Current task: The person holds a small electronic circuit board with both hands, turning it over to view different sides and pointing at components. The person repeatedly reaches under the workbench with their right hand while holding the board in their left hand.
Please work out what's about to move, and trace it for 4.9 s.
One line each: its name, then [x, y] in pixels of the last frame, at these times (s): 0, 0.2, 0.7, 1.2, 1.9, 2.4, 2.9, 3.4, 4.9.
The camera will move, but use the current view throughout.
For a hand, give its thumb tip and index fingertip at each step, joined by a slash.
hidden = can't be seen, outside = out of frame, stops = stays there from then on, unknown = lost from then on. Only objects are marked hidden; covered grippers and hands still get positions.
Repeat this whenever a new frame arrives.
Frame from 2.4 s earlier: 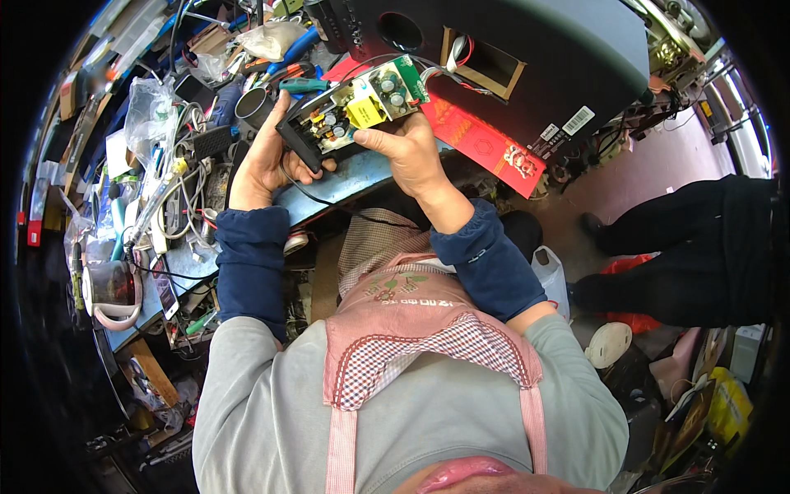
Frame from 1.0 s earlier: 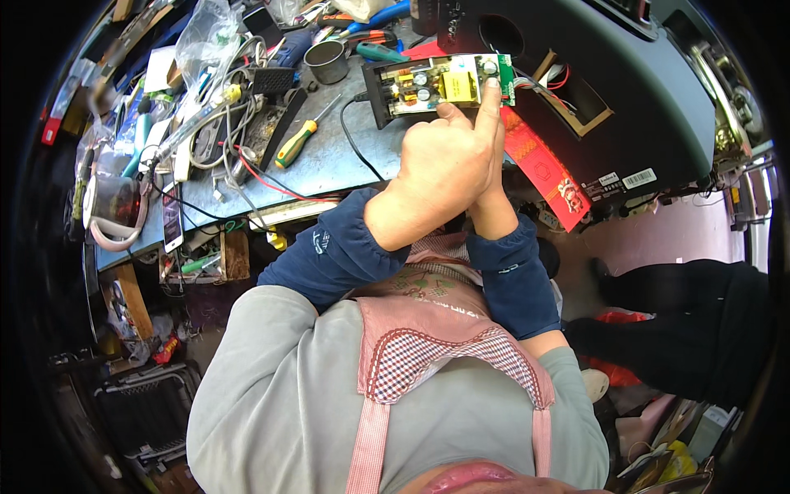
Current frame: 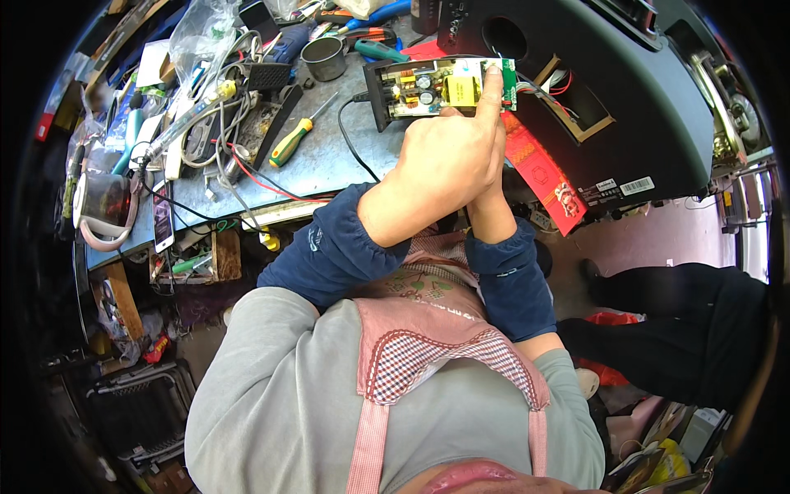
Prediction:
circuit board module with black end plate: [438, 90] [439, 89] [436, 92] [436, 92] [429, 103] [446, 115] [453, 95] [449, 111] [449, 111]
black power cord: [358, 157] [358, 157] [358, 157] [358, 157] [358, 157] [358, 157] [358, 157] [419, 221] [292, 234]
left hand: [485, 135]/[488, 69] [488, 141]/[490, 80] [472, 146]/[493, 104] [371, 94]/[340, 54] [371, 152]/[375, 69] [404, 159]/[397, 65] [384, 128]/[411, 94] [385, 151]/[418, 140] [200, 234]/[234, 230]
right hand: [445, 110]/[459, 79] [445, 110]/[462, 79] [434, 113]/[442, 100] [430, 114]/[446, 87] [434, 136]/[450, 92] [463, 145]/[468, 102] [467, 156]/[484, 117] [482, 245]/[487, 220] [472, 228]/[473, 235]

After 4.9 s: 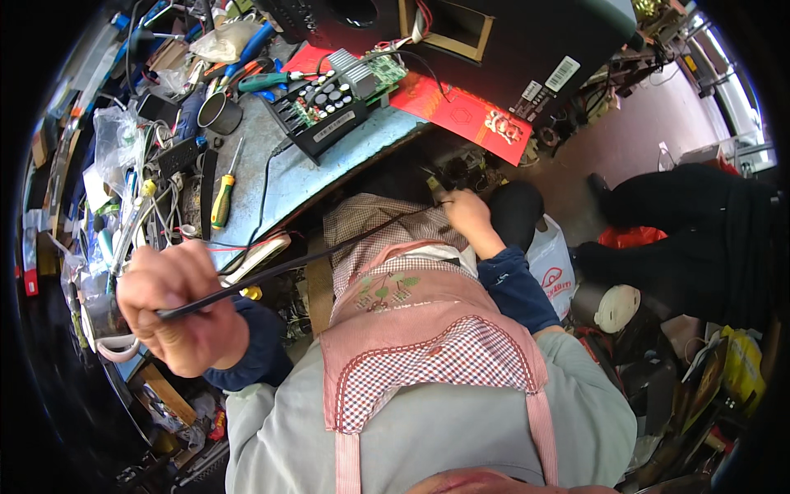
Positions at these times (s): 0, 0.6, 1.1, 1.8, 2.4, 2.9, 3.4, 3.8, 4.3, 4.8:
black power cord: [253, 279] [365, 493] [254, 246] [299, 215] [290, 212] [288, 213] [270, 221] [277, 217] stops
left hand: [145, 320]/[172, 305] [322, 299]/[342, 236] [300, 291]/[300, 271] [393, 230]/[377, 210] [406, 244]/[393, 199] [410, 242]/[398, 197] [428, 254]/[432, 219] [345, 201]/[356, 212] [366, 193]/[349, 175] [348, 182]/[334, 171]
right hand: [442, 195]/[447, 201] [345, 325]/[323, 313] [534, 191]/[546, 190] [542, 178]/[541, 181] [500, 187]/[507, 166] [473, 157]/[477, 146] [441, 247]/[447, 240] [414, 219]/[425, 205] [378, 198]/[400, 177] [397, 215]/[409, 185]

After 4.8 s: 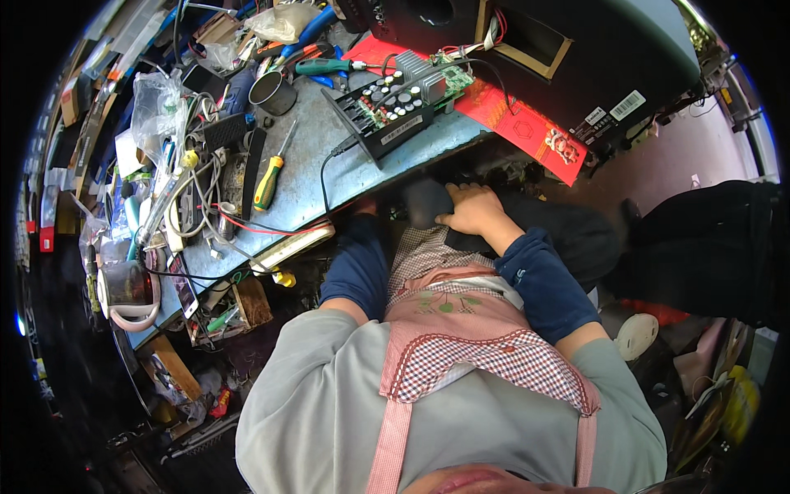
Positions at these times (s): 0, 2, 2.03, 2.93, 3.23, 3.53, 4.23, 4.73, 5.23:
left hand: [389, 180]/[375, 167] [385, 202]/[379, 186] [385, 203]/[380, 189] [367, 194]/[380, 195] [363, 186]/[368, 188] [376, 197]/[388, 205] [387, 195]/[394, 204] [399, 215]/[390, 212] [377, 157]/[332, 88]
right hand: [439, 219]/[453, 191] [393, 200]/[401, 194] [390, 201]/[397, 198] [404, 246]/[401, 214] [401, 245]/[399, 208] [408, 236]/[403, 214] [420, 236]/[419, 226] [424, 217]/[426, 206] [432, 182]/[438, 168]

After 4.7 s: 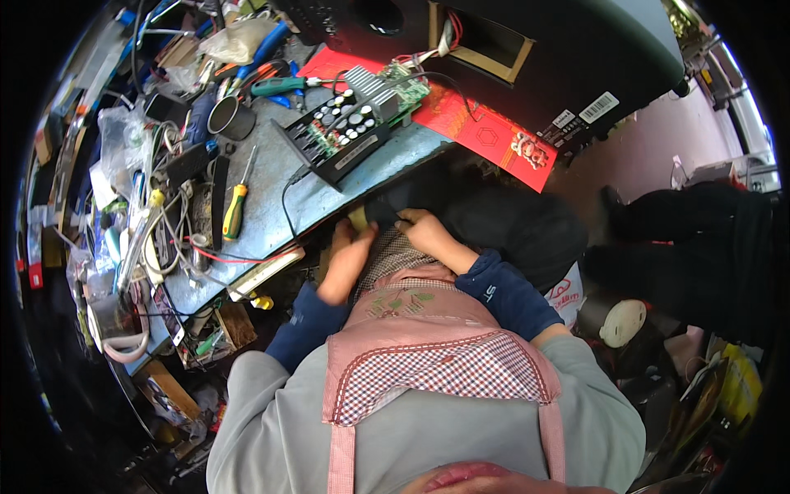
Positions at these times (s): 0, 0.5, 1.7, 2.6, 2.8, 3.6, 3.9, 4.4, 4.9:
circuit board module with black end plate: [351, 123] [345, 121] [329, 101] [328, 101] [329, 100] [325, 107] stops
left hand: [369, 227]/[360, 224] [334, 180]/[281, 113] [310, 155]/[273, 94] stops
right hand: [395, 226]/[395, 215] [399, 190]/[405, 174] stops

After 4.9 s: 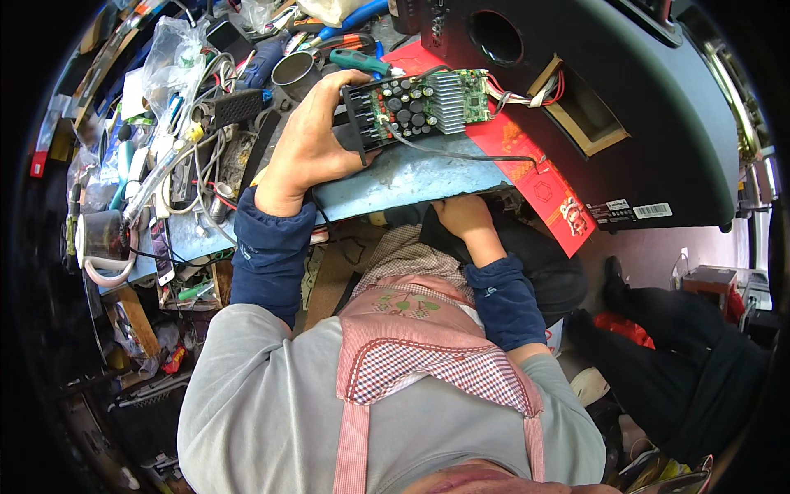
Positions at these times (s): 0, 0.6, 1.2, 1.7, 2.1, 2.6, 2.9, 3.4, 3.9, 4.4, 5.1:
circuit board module with black end plate: [415, 107] [412, 108] [412, 109] [417, 110] [408, 107] [408, 109] [409, 110] [393, 103] [414, 163] [435, 178] [424, 188]
left hand: [372, 145]/[366, 73] [370, 144]/[364, 74] [370, 143]/[361, 75] [364, 146]/[359, 77] [364, 146]/[356, 76] [366, 145]/[359, 76] [366, 145]/[359, 75] [352, 145]/[333, 72] [335, 132]/[389, 166] [362, 163]/[442, 218] [373, 267]/[380, 242]
right hand: [431, 196]/[442, 186] [429, 202]/[440, 185] [430, 202]/[439, 188] [429, 202]/[439, 191] [429, 203]/[440, 193] [429, 204]/[441, 195] [429, 202]/[441, 191] [429, 198]/[438, 186] [421, 233]/[428, 205] [477, 223]/[463, 138] [437, 171]/[439, 139]

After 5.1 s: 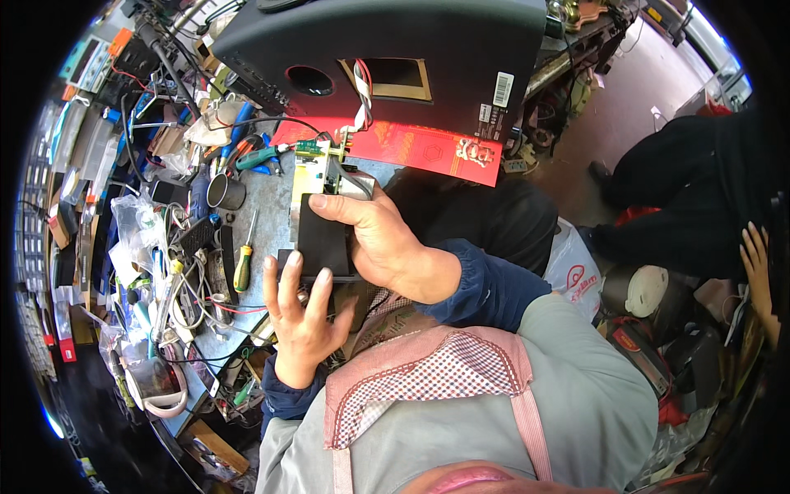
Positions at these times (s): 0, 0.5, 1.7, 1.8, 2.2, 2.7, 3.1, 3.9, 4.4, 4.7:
circuit board module with black end plate: [326, 216] [321, 206] [319, 220] [320, 219] [319, 206] [310, 190] [303, 162] [312, 159] [313, 163] [308, 155]
left hand: [342, 295]/[314, 271] [330, 252]/[310, 246] [274, 243]/[346, 239] [281, 246]/[356, 253] [322, 290]/[263, 243] [321, 255]/[261, 211] [242, 211]/[267, 185] [264, 181]/[265, 160] [261, 194]/[265, 167] [254, 188]/[266, 163]
right hand: [315, 200]/[315, 178] [311, 189]/[334, 163] [355, 243]/[293, 202] [357, 242]/[291, 211] [303, 218]/[305, 190] [311, 232]/[335, 182] [376, 243]/[366, 205] [433, 207]/[433, 191] stops

